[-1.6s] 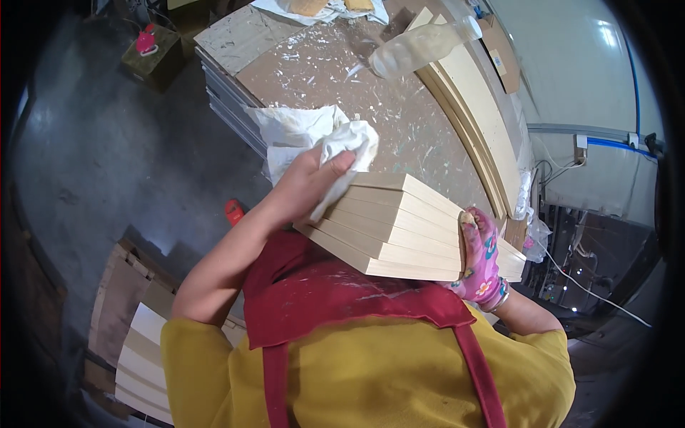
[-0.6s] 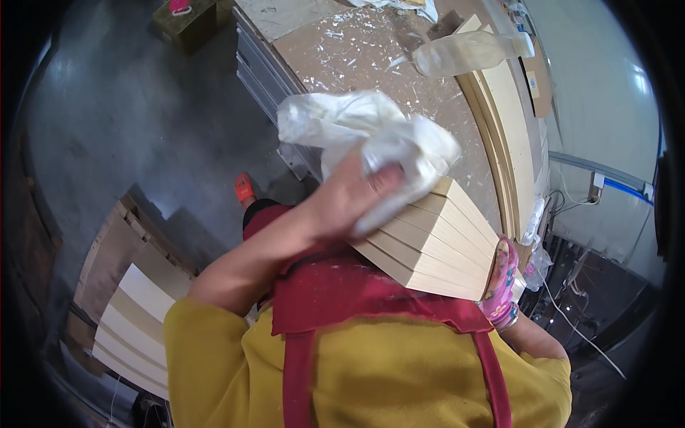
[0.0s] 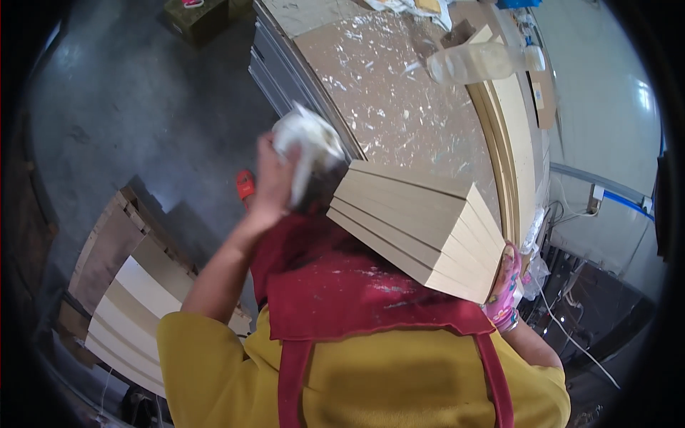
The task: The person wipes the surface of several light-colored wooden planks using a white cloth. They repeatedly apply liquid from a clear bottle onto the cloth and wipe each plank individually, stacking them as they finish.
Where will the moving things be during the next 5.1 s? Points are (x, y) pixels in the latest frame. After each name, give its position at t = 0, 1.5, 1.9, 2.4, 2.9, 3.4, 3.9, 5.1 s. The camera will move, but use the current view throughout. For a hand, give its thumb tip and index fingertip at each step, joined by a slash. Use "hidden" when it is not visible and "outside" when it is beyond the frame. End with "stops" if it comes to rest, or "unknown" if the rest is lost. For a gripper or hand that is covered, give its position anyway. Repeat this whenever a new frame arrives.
white cloth: (308, 144) (434, 85) (434, 85) (434, 85) (434, 85) (434, 85) (434, 85) (322, 188)
clear plastic bottle: (484, 62) (464, 40) (392, 15) outside outside (432, 28) (487, 36) (477, 48)
bundle of light wooden planks: (444, 235) (430, 256) (430, 253) (428, 250) (430, 246) (427, 250) (424, 253) (442, 227)
left hand: (297, 146)/(288, 135) (406, 59)/(427, 6) outside/(358, 0) outside outside (345, 18)/outside (470, 59)/(456, 17) (341, 163)/(335, 161)
right hand: (465, 297)/(504, 246) (453, 300)/(494, 250) (453, 298)/(492, 247) (450, 299)/(490, 250) (451, 299)/(491, 247) (452, 300)/(490, 247) (454, 299)/(496, 251) (462, 290)/(509, 243)

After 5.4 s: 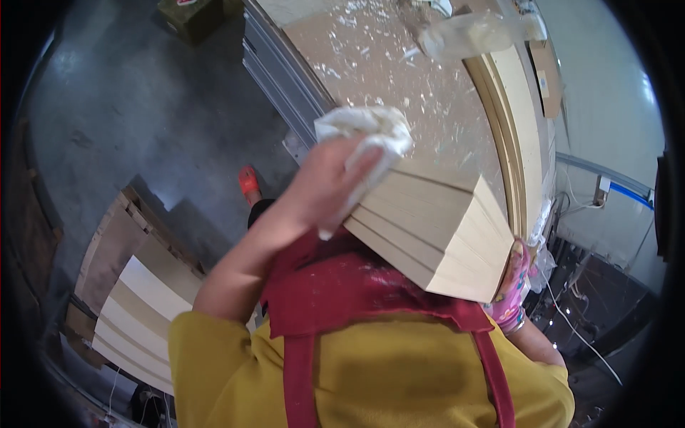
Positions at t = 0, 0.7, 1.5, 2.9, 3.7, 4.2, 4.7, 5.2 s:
white cloth: (369, 144) (335, 148) (333, 163) (357, 148) (339, 173) (335, 174) (323, 173) (382, 149)
bundle of light wooden planks: (449, 235) (452, 222) (457, 221) (443, 235) (443, 240) (442, 244) (444, 248) (448, 247)
left hand: (374, 150)/(371, 145) (334, 115)/(346, 126) (333, 142)/(340, 140) (358, 148)/(354, 128) (354, 154)/(359, 155) (353, 151)/(358, 151) (337, 158)/(336, 155) (383, 161)/(383, 136)
right hand: (465, 292)/(515, 242) (463, 289)/(515, 244) (465, 287)/(518, 241) (458, 287)/(501, 234) (459, 291)/(500, 236) (459, 293)/(505, 242) (457, 301)/(507, 244) (458, 301)/(500, 247)

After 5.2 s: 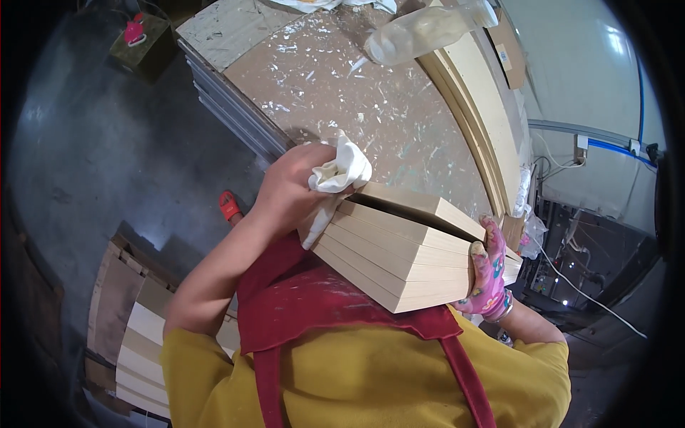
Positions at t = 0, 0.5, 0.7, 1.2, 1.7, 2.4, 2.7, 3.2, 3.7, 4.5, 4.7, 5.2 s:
white cloth: (340, 177) (389, 184) (412, 184) (310, 176) (312, 208) (343, 211) (297, 203) (354, 267) (327, 254) (311, 180) (356, 116) (358, 118)
bundle of light wooden planks: (423, 251) (424, 257) (425, 259) (420, 255) (421, 257) (432, 245) (429, 231) (429, 233) (428, 232) (420, 235) (421, 235) (434, 258)
left hand: (344, 186)/(341, 161) (414, 204)/(411, 188) (419, 203)/(424, 193) (315, 186)/(310, 163) (325, 236)/(319, 220) (364, 225)/(366, 192) (313, 202)/(307, 187) (367, 275)/(364, 252) (335, 270)/(342, 249) (280, 147)/(305, 134) (306, 57)/(330, 71) (336, 160)/(356, 124)
right hand: (443, 298)/(472, 246) (439, 298)/(471, 245) (440, 299)/(472, 245) (443, 293)/(469, 245) (442, 294)/(472, 241) (439, 291)/(476, 236) (443, 281)/(477, 226) (439, 279)/(475, 234) (440, 281)/(474, 231) (434, 284)/(471, 233) (432, 283)/(465, 230) (428, 294)/(454, 237)

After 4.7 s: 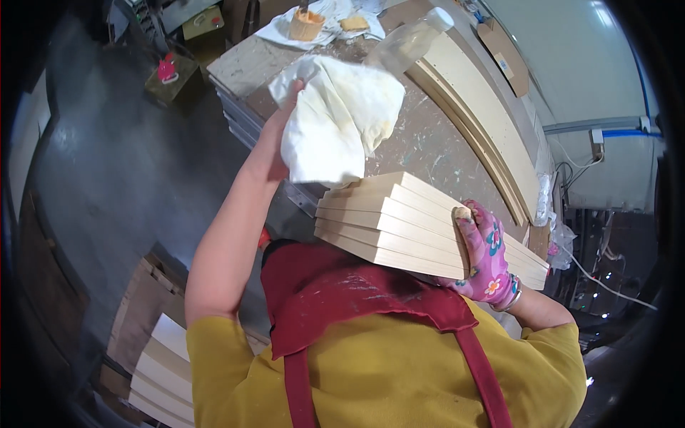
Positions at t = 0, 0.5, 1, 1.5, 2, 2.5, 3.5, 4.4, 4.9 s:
white cloth: (337, 118) (355, 130) (358, 136) (358, 136) (358, 136) (358, 136) (358, 136) (341, 140) (326, 228)
clear plastic bottle: (409, 45) (409, 45) (400, 33) (314, 104) (328, 81) (346, 83) (318, 72) (401, 61) (401, 61)
bundle of light wooden planks: (417, 225) (430, 244) (435, 241) (445, 243) (444, 242) (443, 243) (441, 245) (417, 237) (415, 218)
left hand: (301, 81)/(327, 93) (344, 170)/(359, 139) (390, 72)/(369, 34) (247, 117)/(290, 77) (262, 62)/(306, 58) (281, 61)/(322, 60) (289, 96)/(285, 64) (337, 122)/(337, 95) (345, 224)/(329, 224)
right hand: (436, 276)/(455, 213) (431, 285)/(444, 219) (429, 289)/(445, 221) stops

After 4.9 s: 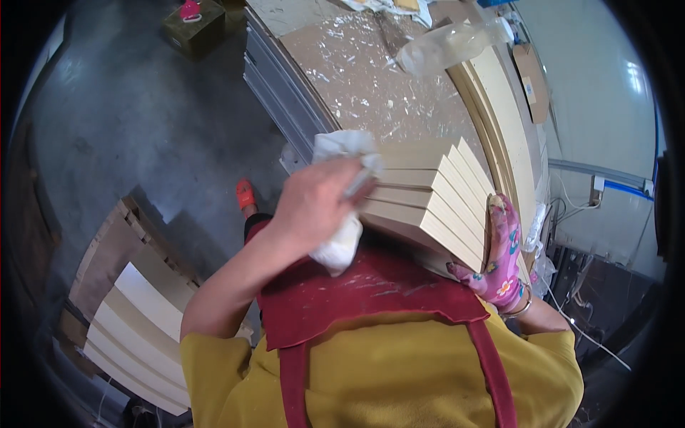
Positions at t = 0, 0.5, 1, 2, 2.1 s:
white cloth: (348, 187) (379, 180) (352, 176) (347, 171) (339, 176)
bundle of light wooden planks: (439, 201) (445, 206) (447, 210) (443, 216) (443, 216)
left hand: (372, 188)/(353, 183) (387, 219)/(381, 197) (378, 213)/(360, 204) (376, 194)/(363, 193) (350, 181)/(342, 185)
right hand: (451, 267)/(491, 203) (451, 268)/(491, 204) (448, 276)/(489, 211) stops

